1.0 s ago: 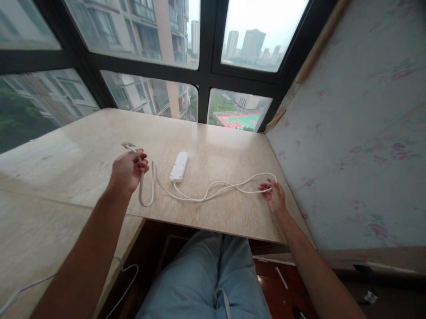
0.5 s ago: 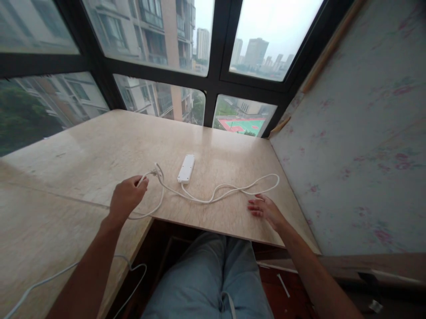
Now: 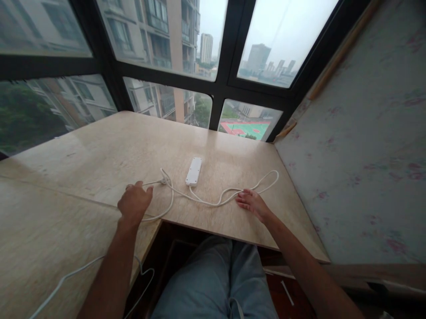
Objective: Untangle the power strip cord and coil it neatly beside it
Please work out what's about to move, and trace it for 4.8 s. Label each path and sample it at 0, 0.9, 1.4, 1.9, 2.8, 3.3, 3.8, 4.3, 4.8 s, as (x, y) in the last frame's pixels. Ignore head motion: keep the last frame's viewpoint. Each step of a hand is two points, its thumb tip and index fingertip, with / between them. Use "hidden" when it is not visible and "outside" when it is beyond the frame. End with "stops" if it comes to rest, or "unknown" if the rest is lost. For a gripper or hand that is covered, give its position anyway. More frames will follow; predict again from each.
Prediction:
white power strip: (194, 171) (194, 171) (194, 171) (203, 169) (207, 167) stops
white power strip cord with plug: (220, 199) (212, 201) (208, 199) (221, 192) (238, 187) (260, 190) (278, 189) (277, 190) (271, 195)
left hand: (153, 187)/(142, 185) (184, 186)/(165, 183) (188, 182)/(186, 178) (202, 187)/(198, 178) (235, 194)/(227, 188) (277, 201)/(268, 202) (304, 234)/(284, 199) (262, 208)/(268, 213) (277, 212)/(274, 217)
right hand: (240, 194)/(243, 191) (236, 195)/(234, 188) (211, 203)/(208, 196) (236, 196)/(234, 193) (257, 192)/(255, 188) (281, 214)/(270, 208) (289, 194)/(289, 187) (295, 181)/(287, 176) (292, 189)/(285, 187)

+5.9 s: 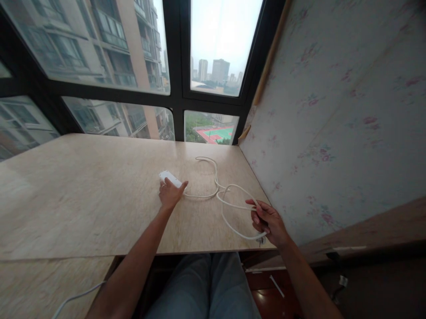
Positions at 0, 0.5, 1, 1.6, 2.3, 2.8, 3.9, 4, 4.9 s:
white power strip: (171, 181) (166, 178) (167, 181) (168, 180) (156, 169) (165, 178) stops
white power strip cord with plug: (226, 197) (236, 185) (235, 193) (231, 191) (231, 194) (228, 193) (217, 193) (215, 193) (226, 187)
left hand: (186, 182)/(166, 179) (168, 182)/(163, 177) (168, 185)/(160, 180) (172, 189)/(163, 186) (143, 173)/(150, 166) (163, 186)/(159, 171) (215, 194)/(215, 187) (221, 204)/(221, 198) (227, 181)/(227, 188)
right hand: (257, 208)/(247, 202) (284, 186)/(280, 180) (274, 189)/(272, 184) (271, 192)/(268, 188) (277, 196)/(277, 193) (272, 198)/(269, 195) (237, 200)/(236, 200) (237, 201)/(235, 200) (252, 181)/(248, 178)

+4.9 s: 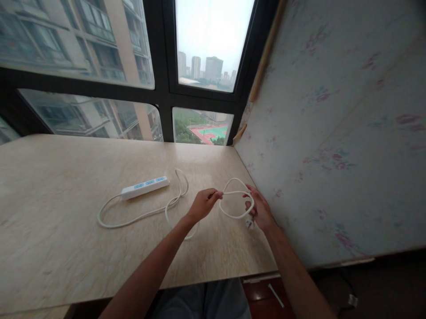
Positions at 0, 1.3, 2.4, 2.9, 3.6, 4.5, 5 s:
white power strip cord with plug: (220, 198) (209, 192) (196, 189) (197, 189) (202, 187) (201, 185) (216, 206)
left hand: (222, 192)/(221, 200) (208, 183)/(209, 181) (192, 178)/(196, 186) (193, 180)/(198, 185) (202, 182)/(208, 184) (186, 183)/(191, 188) (219, 200)/(219, 208)
right hand: (251, 191)/(245, 186) (235, 180)/(230, 183) (216, 199)/(212, 189) (213, 189)/(212, 184) (227, 185)/(222, 185) (254, 207)/(256, 201) (250, 211)/(243, 207)

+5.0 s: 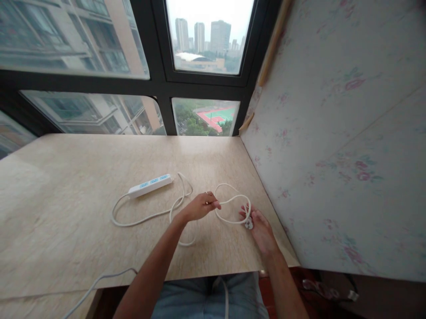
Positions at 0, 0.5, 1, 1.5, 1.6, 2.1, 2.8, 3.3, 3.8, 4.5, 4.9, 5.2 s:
white power strip cord with plug: (218, 207) (217, 207) (221, 218) (218, 229) (218, 229) (209, 222) (221, 209) (218, 208) (217, 201) (215, 211) (221, 206) (220, 203)
left hand: (220, 203)/(221, 210) (221, 194)/(217, 197) (223, 192)/(216, 198) (231, 216)/(235, 209) (233, 218)/(235, 216) (231, 195)/(231, 203) (218, 215)/(214, 213) (218, 199)/(221, 201) (226, 209)/(222, 207) (213, 196)/(219, 201) (223, 205)/(224, 215) (226, 205)/(227, 209)
right hand: (253, 213)/(247, 206) (244, 221)/(241, 213) (255, 236)/(247, 230) (251, 223)/(243, 229) (251, 222)/(243, 227) (242, 213)/(236, 219) (259, 202)/(251, 206) (253, 206)/(246, 212) (254, 206)/(246, 213) (247, 215)/(240, 222) (258, 211)/(249, 217) (251, 211)/(242, 217)

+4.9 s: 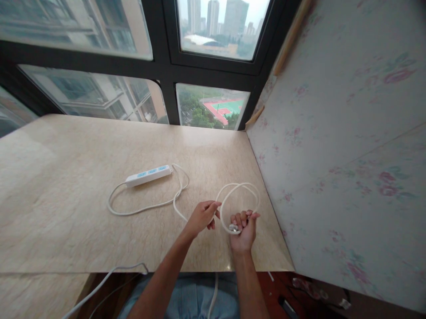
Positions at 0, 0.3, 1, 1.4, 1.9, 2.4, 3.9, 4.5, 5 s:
white power strip cord with plug: (219, 204) (218, 200) (213, 198) (213, 200) (216, 226) (218, 221) (223, 216) (224, 218) (220, 219)
left hand: (221, 203)/(221, 213) (224, 203)/(224, 207) (224, 205)/(215, 197) (212, 205)/(212, 196) (219, 222)/(225, 216) (219, 217)/(221, 203) (219, 201)/(220, 203) (222, 198)/(220, 196) (211, 239)/(205, 232)
right hand: (257, 213)/(247, 217) (250, 212)/(240, 217) (237, 208)/(230, 209) (232, 223)/(231, 215) (226, 222)/(229, 192) (230, 212)/(233, 217) (242, 205)/(245, 212) (243, 202)/(245, 208) (240, 207)/(235, 199)

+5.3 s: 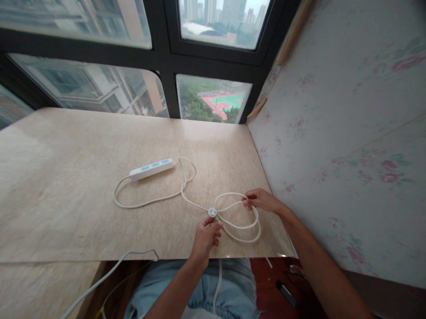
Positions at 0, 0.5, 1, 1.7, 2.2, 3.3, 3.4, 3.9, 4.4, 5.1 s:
white power strip cord with plug: (224, 213) (222, 218) (219, 217) (219, 222) (219, 223) (214, 224) (212, 225) (204, 228) (194, 224) (191, 208)
left hand: (223, 223)/(216, 218) (214, 216)/(212, 217) (201, 209)/(200, 210) (202, 209)/(205, 214) (203, 208)/(206, 213) (208, 216)/(202, 210) (207, 217)/(201, 211) (196, 222)/(193, 216) (183, 218)/(183, 213) (175, 203)/(175, 202)
right hand: (243, 203)/(243, 205) (242, 211)/(241, 212) (243, 210)/(240, 211) (240, 212)/(241, 218) (246, 220)/(244, 221) (220, 212)/(218, 204) (215, 199)/(211, 200) (176, 193)/(171, 191) (176, 202)/(182, 199) (185, 190)/(185, 194)

